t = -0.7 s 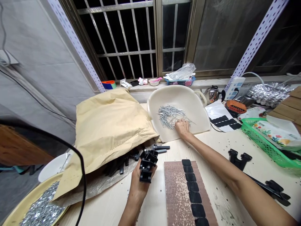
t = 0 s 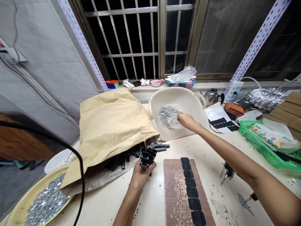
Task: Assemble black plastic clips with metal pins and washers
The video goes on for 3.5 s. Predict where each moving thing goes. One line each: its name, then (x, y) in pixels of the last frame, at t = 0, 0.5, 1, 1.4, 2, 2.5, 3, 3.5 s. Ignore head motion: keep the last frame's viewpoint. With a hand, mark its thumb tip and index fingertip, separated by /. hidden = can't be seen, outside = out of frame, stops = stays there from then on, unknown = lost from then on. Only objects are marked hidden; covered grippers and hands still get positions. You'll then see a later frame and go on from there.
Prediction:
bunch of black plastic clips: (148, 158) (153, 158) (155, 156) (147, 153) (146, 157) (155, 156) (143, 152) (152, 149)
left hand: (157, 162)/(153, 162) (158, 165)/(156, 162) (162, 164)/(158, 160) (158, 159)/(154, 155) (158, 161)/(154, 159) (165, 163)/(161, 158) (159, 157)/(155, 153) (161, 151)/(157, 144)
right hand: (180, 121)/(177, 121) (161, 140)/(160, 139) (160, 146)/(155, 144) (173, 122)/(174, 125) (166, 122)/(165, 122) (155, 145)/(158, 146) (178, 132)/(171, 126) (157, 151)/(155, 136)

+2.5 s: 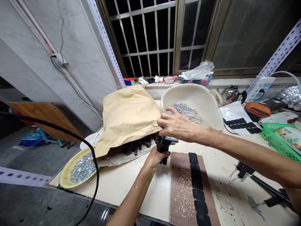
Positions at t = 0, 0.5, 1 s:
bunch of black plastic clips: (163, 146) (153, 139) (161, 138)
left hand: (171, 153)/(168, 148) (167, 145)/(163, 142) (168, 140)/(165, 135)
right hand: (163, 134)/(166, 136) (185, 124)/(179, 119) (165, 141)/(164, 128)

